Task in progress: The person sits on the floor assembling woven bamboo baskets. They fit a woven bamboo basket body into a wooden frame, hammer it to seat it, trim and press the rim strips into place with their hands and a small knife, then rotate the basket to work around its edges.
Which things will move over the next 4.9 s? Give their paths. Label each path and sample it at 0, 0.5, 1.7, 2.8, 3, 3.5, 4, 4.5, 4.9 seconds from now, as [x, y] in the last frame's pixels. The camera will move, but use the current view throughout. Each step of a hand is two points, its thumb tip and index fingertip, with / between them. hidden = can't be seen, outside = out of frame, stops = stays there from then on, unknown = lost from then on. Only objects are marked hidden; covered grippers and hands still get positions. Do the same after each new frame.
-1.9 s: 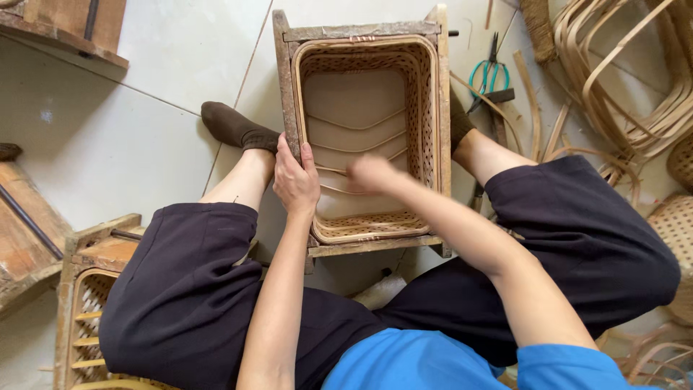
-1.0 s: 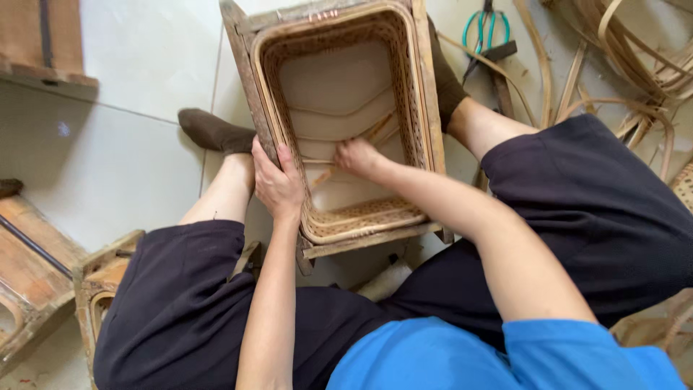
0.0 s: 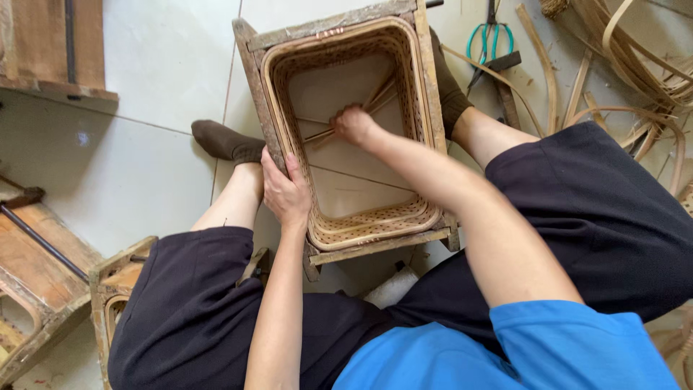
wooden mould frame with metal rods: [346, 135] [355, 166] [355, 166] [355, 166] [355, 166] [355, 166] [355, 166] [354, 176] [347, 173]
rectangular woven bamboo basket: [346, 133] [353, 155] [353, 155] [353, 155] [353, 155] [353, 155] [353, 155] [353, 182] [345, 179]
bunch of short bamboo bracing strips: [352, 119] [440, 56] [485, 105] stops
rounded rectangular bamboo hoop: hidden hidden [362, 149] [597, 200] stops
black metal socket wrench: hidden hidden hidden [495, 205] [500, 203] [491, 168] [479, 171] [469, 174] [392, 73]
left hand: [290, 155]/[265, 145] [437, 208]/[403, 205] [319, 165]/[314, 145] [298, 186]/[287, 156] [279, 237]/[278, 206] [173, 166]/[153, 147] [175, 121]/[154, 105] [220, 101]/[221, 108] [228, 111]/[231, 118]
right hand: [328, 130]/[329, 123] [471, 86]/[467, 78] [405, 230]/[408, 223] [483, 202]/[507, 198] [483, 205]/[505, 198] [492, 165]/[497, 159] [486, 210]/[505, 199] [463, 178]/[461, 165] [391, 85]/[389, 70]

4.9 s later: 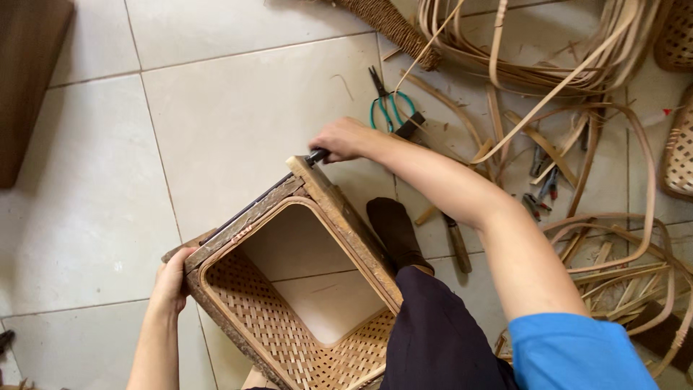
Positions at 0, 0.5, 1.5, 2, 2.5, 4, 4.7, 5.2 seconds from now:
wooden mould frame with metal rods: [298, 287] [287, 290] [287, 293] [291, 296] [295, 295] [296, 294] [296, 301] [304, 292]
black metal socket wrench: [319, 155] [342, 132] [329, 142] [342, 137] [343, 142] [339, 139] [233, 194] [368, 194]
wooden end panel of the mould: hidden [340, 382] [330, 388] hidden hidden hidden hidden outside
left hand: [191, 248]/[198, 251] [197, 245]/[207, 243] [186, 234]/[188, 236] [176, 243]/[178, 247] [167, 248]/[176, 251] [170, 248]/[165, 246] [182, 241]/[182, 234] [258, 315]/[245, 298]
right hand: [324, 165]/[317, 154] [309, 135]/[311, 139] [329, 156]/[318, 133] [301, 147]/[296, 138] [300, 154]/[294, 147] [300, 155]/[295, 147] [249, 180]/[230, 180] [344, 223]/[344, 165]

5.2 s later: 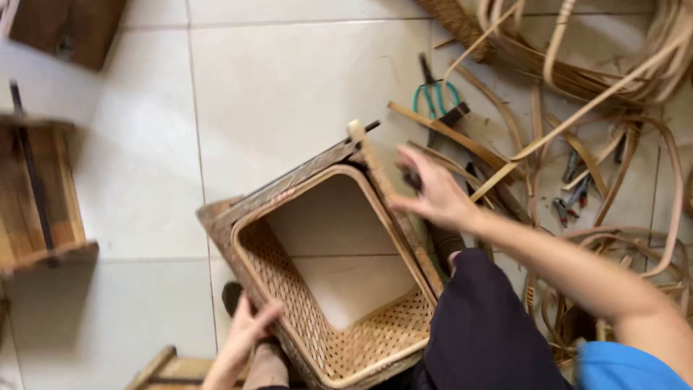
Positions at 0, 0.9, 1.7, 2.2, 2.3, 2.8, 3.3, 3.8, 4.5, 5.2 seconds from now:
wooden mould frame with metal rods: [330, 271] [244, 148] [234, 150] [231, 148] [229, 148] [230, 146] [226, 147] [227, 147] [228, 148] [247, 143]
rectangular woven bamboo basket: [332, 275] [242, 143] [232, 146] [229, 147] [227, 147] [229, 146] [226, 146] [227, 145] [228, 147] [244, 140]
black metal socket wrench: [412, 179] [395, 141] [412, 195] [419, 196] [419, 194] [419, 196] [416, 194] [453, 181] stops
wooden end panel of the mould: [384, 375] [311, 244] [299, 253] [295, 254] [294, 255] [294, 255] [291, 256] [294, 256] [294, 255] [311, 245]
left hand: [273, 291]/[258, 275] [241, 265]/[220, 244] [253, 297]/[256, 294] [244, 294]/[240, 289] [243, 293]/[237, 289] [244, 293]/[230, 291] [240, 295]/[230, 291] [242, 295]/[229, 297] [241, 294]/[229, 288] [269, 277]/[247, 262]
right hand: [383, 204]/[391, 147] [398, 144]/[394, 141] [386, 208]/[379, 199] [391, 221]/[383, 203] [391, 218]/[383, 205] [389, 217]/[381, 201] [384, 221]/[377, 205] [401, 211]/[393, 188] [389, 209]/[380, 196] [376, 228]/[376, 177]

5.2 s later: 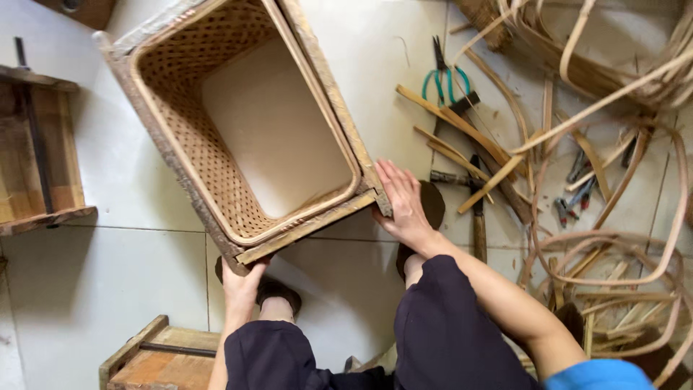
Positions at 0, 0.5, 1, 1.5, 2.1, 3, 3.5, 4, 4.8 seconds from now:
wooden mould frame with metal rods: [247, 119] [241, 117] [248, 128] [248, 128] [236, 114] [229, 113] [225, 113] [226, 114] [232, 107]
rectangular woven bamboo basket: [245, 116] [238, 115] [243, 123] [243, 123] [232, 110] [222, 111] [220, 110] [221, 110] [226, 106]
dark-bladed knife with wooden handle: [478, 211] [478, 211] hidden hidden [273, 111] [152, 89] [172, 65] [194, 143] [276, 219]
wooden end panel of the mould: [306, 227] [299, 222] [302, 233] [302, 233] [311, 205] [311, 205] [309, 203] [307, 204] [298, 211]
left hand: [263, 258]/[243, 241] [263, 260]/[244, 237] [265, 288]/[219, 259] [273, 272]/[223, 257] [255, 196]/[231, 186] [255, 197]/[235, 186] [253, 195]/[232, 184] [250, 196]/[230, 185] [268, 201]/[233, 185]
right hand: [374, 217]/[378, 164] [383, 201]/[385, 166] [440, 222]/[448, 194] [501, 232]/[512, 208] [321, 123]/[307, 79] [162, 92]/[159, 65] [193, 70]/[178, 39] [205, 140]/[200, 110] [329, 213]/[303, 200]

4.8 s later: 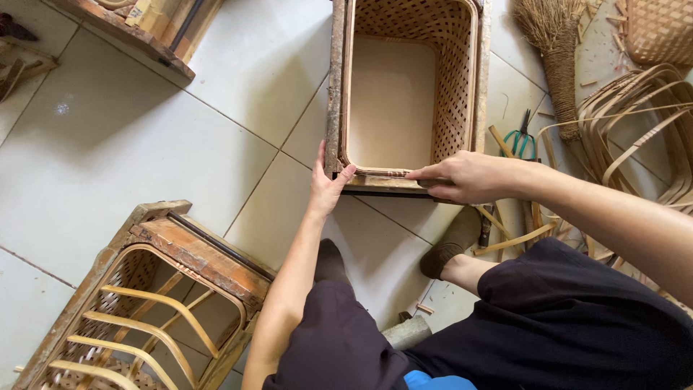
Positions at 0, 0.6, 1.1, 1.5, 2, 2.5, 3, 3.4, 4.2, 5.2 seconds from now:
wooden mould frame with metal rods: [409, 81] [411, 84] [410, 86] [409, 87] [408, 88] [409, 88] [413, 89] [415, 84] [410, 89] [428, 78]
rectangular woven bamboo basket: [408, 78] [408, 81] [407, 82] [406, 82] [404, 83] [403, 84] [402, 90] [402, 94] [394, 97] [398, 93]
dark-bladed knife with wooden handle: [403, 174] [410, 184] [440, 184] [429, 180] [431, 181] [455, 182] [508, 3] outside outside [506, 176]
wooden end panel of the mould: [390, 184] [391, 189] [397, 187] [398, 187] [395, 188] [399, 191] stops
left hand: [355, 167]/[321, 141] [348, 175]/[317, 142] [348, 174]/[317, 142] [350, 173]/[317, 141] [350, 176]/[317, 142] [349, 180]/[315, 144] [345, 182]/[318, 149] [347, 186]/[317, 153] [339, 190]/[314, 161] [410, 196]/[408, 187]
right hand: [431, 194]/[407, 176] [429, 196]/[399, 179] [454, 203]/[423, 182] [448, 199]/[418, 179] [452, 194]/[416, 180] [467, 200]/[437, 180] [498, 21]/outside outside outside [470, 218]/[465, 193]

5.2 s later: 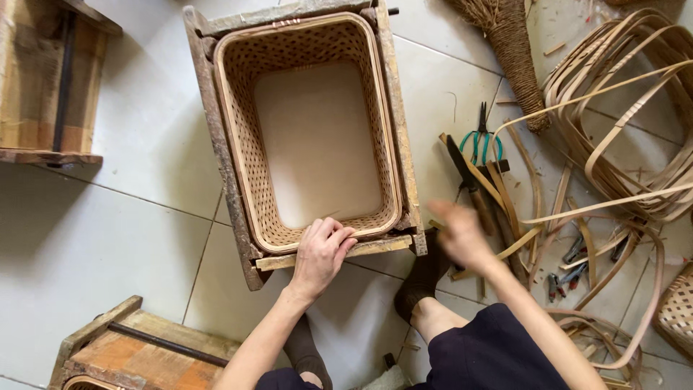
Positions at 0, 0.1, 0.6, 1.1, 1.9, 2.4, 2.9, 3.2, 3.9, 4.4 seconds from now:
wooden mould frame with metal rods: [306, 135] [305, 135] [308, 141] [316, 144] [312, 140] [313, 144] [312, 157] stops
rectangular woven bamboo basket: [307, 132] [307, 132] [302, 135] [299, 138] [314, 135] [317, 139] [318, 139] [303, 141] [317, 140] [321, 137]
wooden end panel of the mould: [336, 252] [335, 253] [332, 258] [335, 261] [347, 256] [348, 260] [349, 267] [349, 267] [358, 269] [366, 295]
left hand: [355, 240]/[351, 231] [356, 240]/[352, 231] [358, 242]/[354, 227] [361, 248]/[355, 239] [279, 274]/[263, 251] [285, 285]/[264, 259] [283, 253]/[246, 211] [259, 241]/[238, 200] [277, 233]/[252, 193] [274, 228]/[243, 179]
right hand: [445, 230]/[433, 205] [428, 252]/[418, 221] [417, 260]/[422, 231] [401, 260]/[416, 222] [335, 249]/[333, 237] [343, 251]/[337, 239] [399, 188]/[413, 137] [401, 187]/[400, 133] [366, 277]/[339, 265] [372, 324]/[347, 315]

